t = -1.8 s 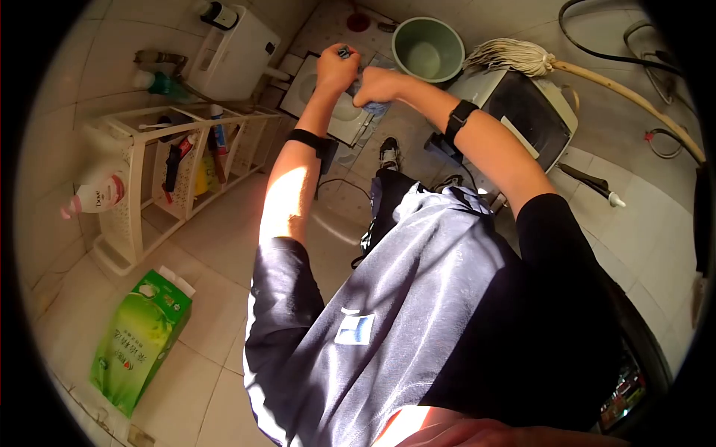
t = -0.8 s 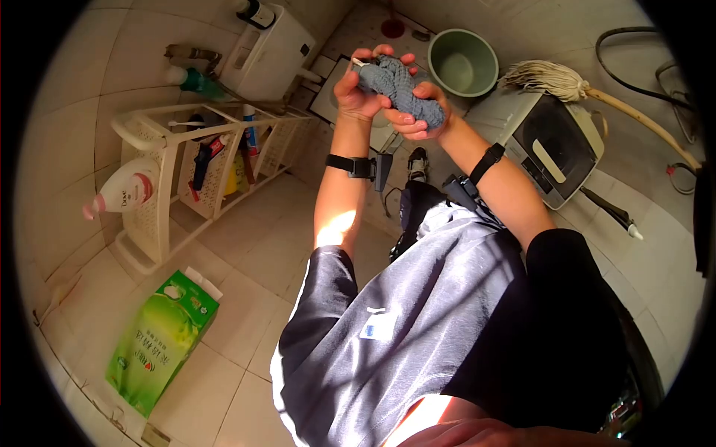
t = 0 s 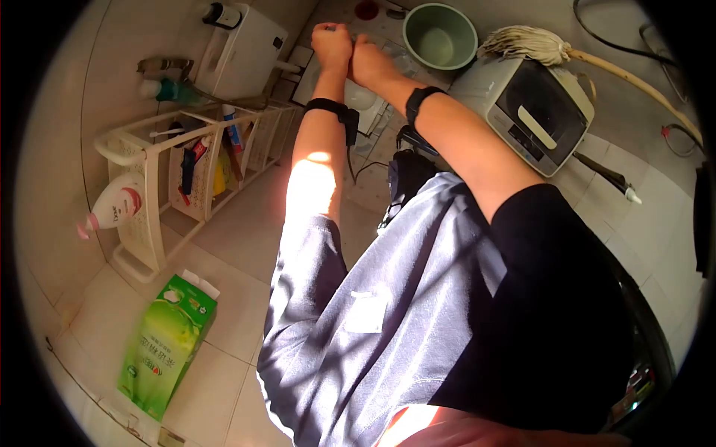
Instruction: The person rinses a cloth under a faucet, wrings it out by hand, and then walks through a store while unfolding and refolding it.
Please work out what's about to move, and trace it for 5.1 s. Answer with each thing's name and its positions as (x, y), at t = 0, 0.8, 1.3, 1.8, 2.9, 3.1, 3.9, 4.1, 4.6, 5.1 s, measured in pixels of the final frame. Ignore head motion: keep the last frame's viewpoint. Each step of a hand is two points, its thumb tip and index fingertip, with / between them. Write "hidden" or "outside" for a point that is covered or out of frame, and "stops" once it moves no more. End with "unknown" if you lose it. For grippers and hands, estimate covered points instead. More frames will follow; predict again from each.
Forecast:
blue-gray cloth: (349, 47) (351, 48) (349, 58) (355, 52) (373, 52) (367, 55) (365, 68) (364, 73) (360, 67) (387, 63)
left hand: (339, 23)/(335, 24) (286, 19)/outside (345, 29)/(334, 20) (351, 18)/(345, 19) (381, 29)/(370, 29) (377, 35)/(366, 37) (371, 47)/(359, 51) (371, 55)/(361, 58) (376, 47)/(367, 50) (355, 8)/outside
right hand: (347, 62)/(364, 41) (368, 56)/(348, 78) (366, 60)/(347, 76) (343, 57)/(347, 56) (358, 56)/(373, 52) (349, 63)/(364, 55) (351, 71)/(365, 70) (342, 78)/(352, 76) (357, 71)/(367, 73) (405, 64)/(376, 90)

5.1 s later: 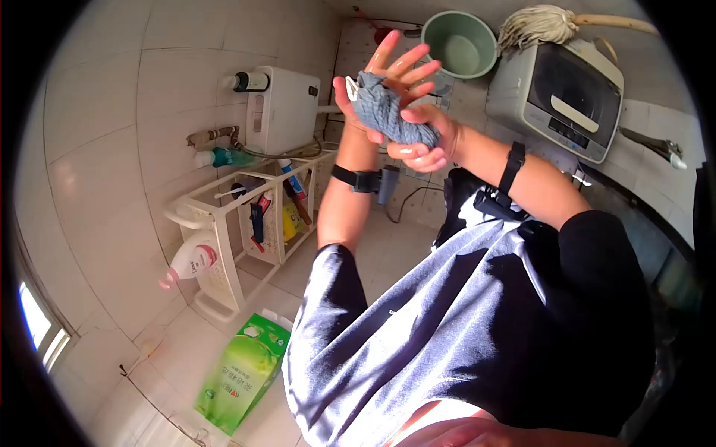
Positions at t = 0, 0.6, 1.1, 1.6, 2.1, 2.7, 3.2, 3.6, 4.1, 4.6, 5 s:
blue-gray cloth: (389, 112) (391, 136) (388, 105) (406, 107) (441, 97) (494, 84) (617, 240) (638, 307) (661, 325) (671, 334) hidden
left hand: (343, 70)/(392, 37) (389, 107)/(383, 100) (388, 87)/(386, 85) (406, 94)/(399, 90) (414, 96)/(406, 88) (508, 68)/(494, 64) (623, 207)/(629, 194) (648, 302)/(645, 289) (671, 309)/(672, 309) unknown
right hand: (405, 108)/(387, 140) (401, 149)/(397, 159) (378, 127)/(382, 128) (377, 115)/(382, 117) (380, 99)/(385, 100) (499, 104)/(494, 101) (606, 269)/(603, 269) (637, 311)/(632, 310) (655, 337)/(660, 332) (657, 349)/(658, 339) unknown

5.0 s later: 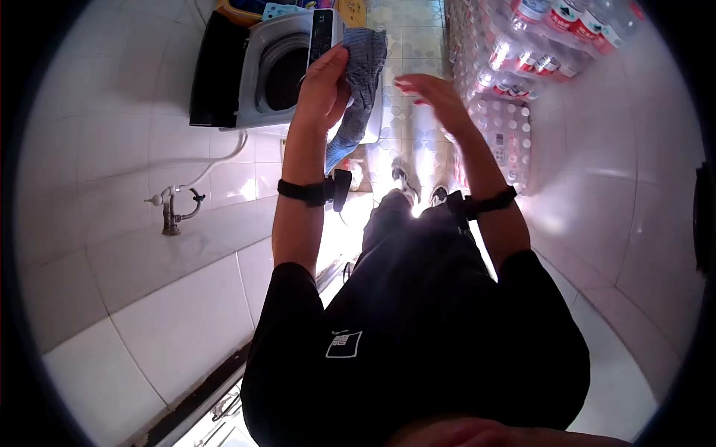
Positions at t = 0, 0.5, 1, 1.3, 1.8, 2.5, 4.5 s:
blue-gray cloth: (360, 89) (350, 18) outside outside outside outside outside
left hand: (340, 50)/(356, 43) (350, 19)/(349, 3) outside outside outside outside outside
right hand: (417, 71)/(406, 79) outside/(355, 13) outside outside outside outside unknown

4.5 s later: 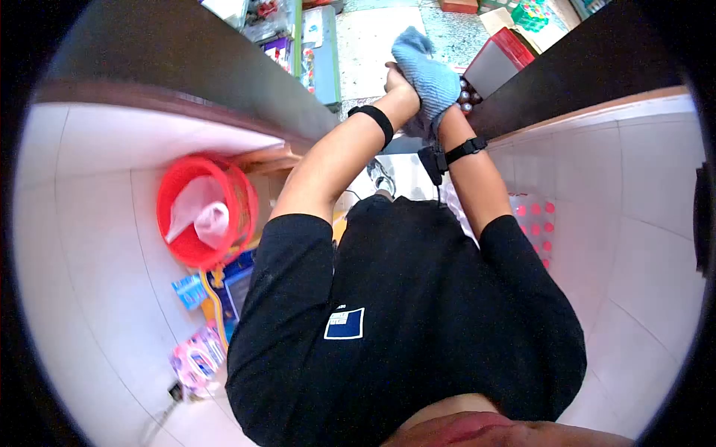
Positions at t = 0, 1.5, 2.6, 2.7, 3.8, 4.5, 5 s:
blue-gray cloth: (427, 80) outside outside outside hidden outside outside
left hand: (394, 68)/(404, 60) outside unknown
right hand: (392, 58)/(400, 50) outside outside outside outside outside outside

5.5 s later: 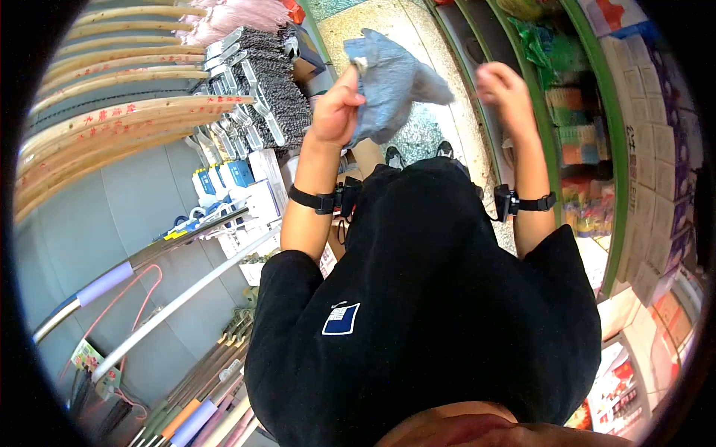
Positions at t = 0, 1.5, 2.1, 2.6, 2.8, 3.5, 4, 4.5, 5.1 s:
blue-gray cloth: (388, 85) (426, 55) (399, 36) (405, 20) (399, 27) outside outside outside hidden
left hand: (364, 90)/(382, 50) (195, 18)/(206, 8) (170, 31)/(181, 20) (200, 24)/(196, 21) (207, 26)/(198, 22) outside outside outside unknown
right hand: (480, 76)/(476, 74) (629, 80)/(609, 73) (630, 52)/(615, 35) (597, 39)/(589, 30) (574, 34)/(570, 26) outside outside outside outside

